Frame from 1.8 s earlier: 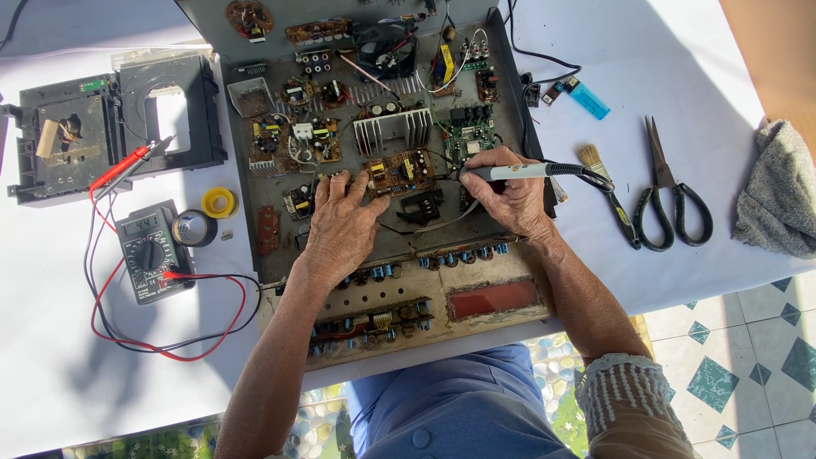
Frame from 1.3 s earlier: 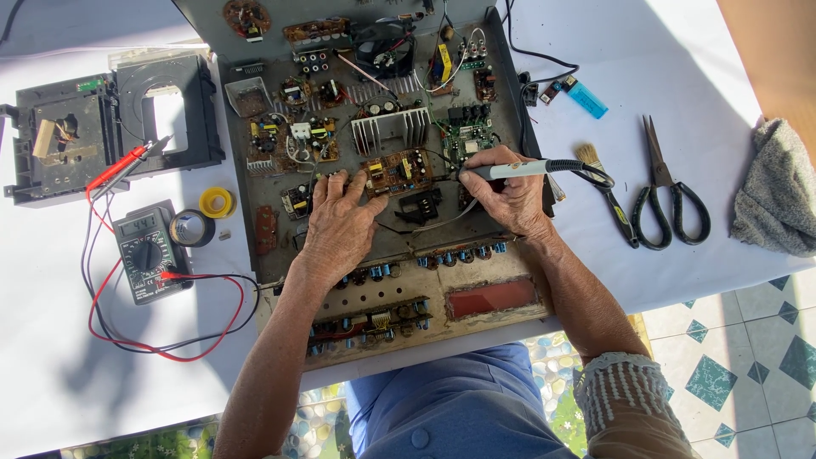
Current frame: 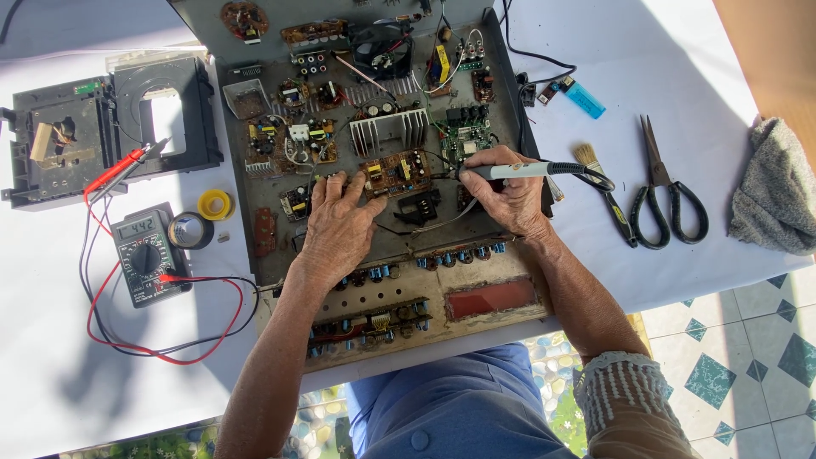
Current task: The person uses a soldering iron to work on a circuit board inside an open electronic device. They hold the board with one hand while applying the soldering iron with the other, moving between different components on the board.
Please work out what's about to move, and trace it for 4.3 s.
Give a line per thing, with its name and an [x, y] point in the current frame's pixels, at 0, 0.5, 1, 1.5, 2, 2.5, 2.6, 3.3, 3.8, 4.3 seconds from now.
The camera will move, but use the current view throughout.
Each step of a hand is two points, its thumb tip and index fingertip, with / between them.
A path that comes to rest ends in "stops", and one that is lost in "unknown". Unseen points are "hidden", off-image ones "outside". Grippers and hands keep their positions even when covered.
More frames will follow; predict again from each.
white and grey soldering iron: [509, 171] [508, 170] [508, 172] [507, 170] [508, 171] [506, 171] [506, 171] [480, 144] [449, 126] [422, 114]
right hand: [462, 166]/[466, 157] [463, 163]/[466, 156] [463, 166]/[467, 158] [461, 167]/[465, 158] [462, 167]/[462, 159] [459, 169]/[460, 161] [460, 173]/[461, 165] [442, 148]/[446, 132] [414, 129]/[417, 110] [400, 114]/[404, 93]

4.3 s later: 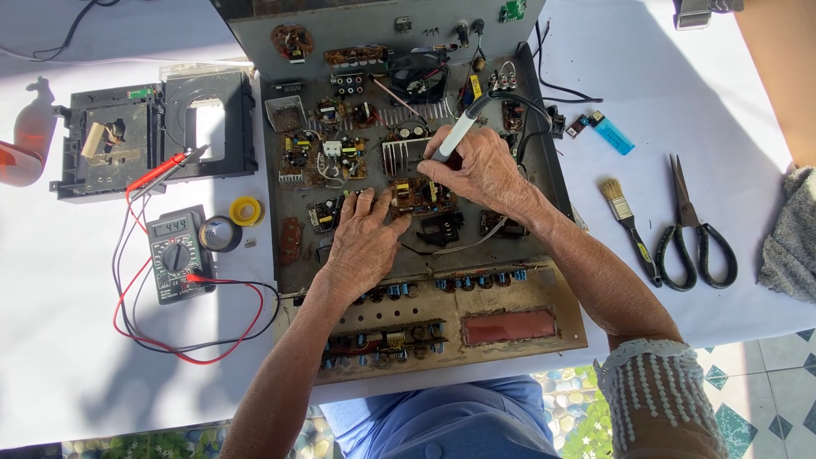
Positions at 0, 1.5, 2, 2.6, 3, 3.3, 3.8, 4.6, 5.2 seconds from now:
white and grey soldering iron: [454, 138] [456, 140] [449, 143] [447, 140] [437, 150] [434, 150] [433, 153] [422, 168] [414, 178]
left hand: [396, 239]/[408, 218] [333, 189]/[338, 181] [351, 204]/[348, 197] [362, 223]/[356, 224] [369, 230]/[372, 227] [370, 231]/[378, 224] [359, 224]/[354, 222] [351, 213]/[354, 189] [355, 203]/[354, 188]
right hand: [433, 137]/[438, 117] [419, 156]/[420, 130] [407, 160]/[408, 130] [402, 163]/[404, 134] [398, 168]/[393, 146] [404, 197]/[394, 159] [396, 187]/[395, 149] [386, 200]/[386, 162] [373, 208]/[375, 170]

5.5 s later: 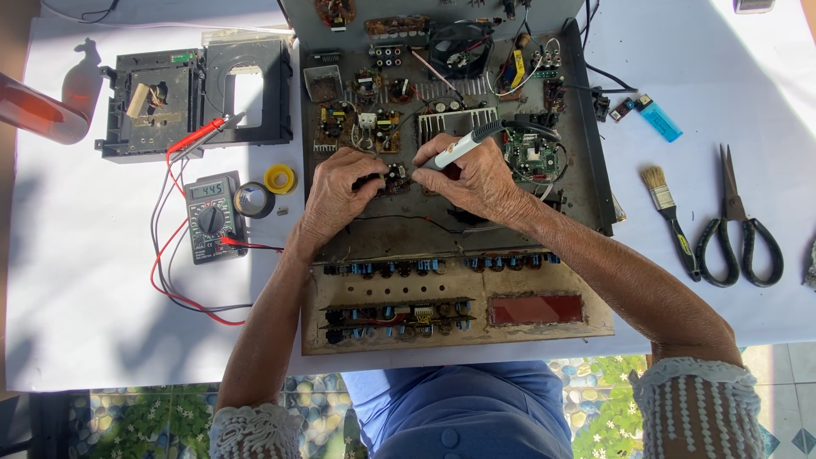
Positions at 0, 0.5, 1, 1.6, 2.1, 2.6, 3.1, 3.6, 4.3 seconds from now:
white and grey soldering iron: [449, 154] [444, 151] [419, 138] [429, 137] [430, 137] [433, 139] stops
left hand: [386, 177]/[389, 166] [385, 198]/[380, 143] [372, 209]/[367, 166] [359, 185]/[367, 166] [361, 190]/[365, 164] [371, 209]/[366, 163] stops
right hand: [403, 185]/[409, 148] [398, 186]/[407, 149] [393, 165]/[401, 165] [401, 166]/[404, 161] [390, 164]/[418, 165] [391, 161]/[425, 168] [411, 161]/[411, 159] [414, 164]/[413, 159] [404, 165]/[406, 160]

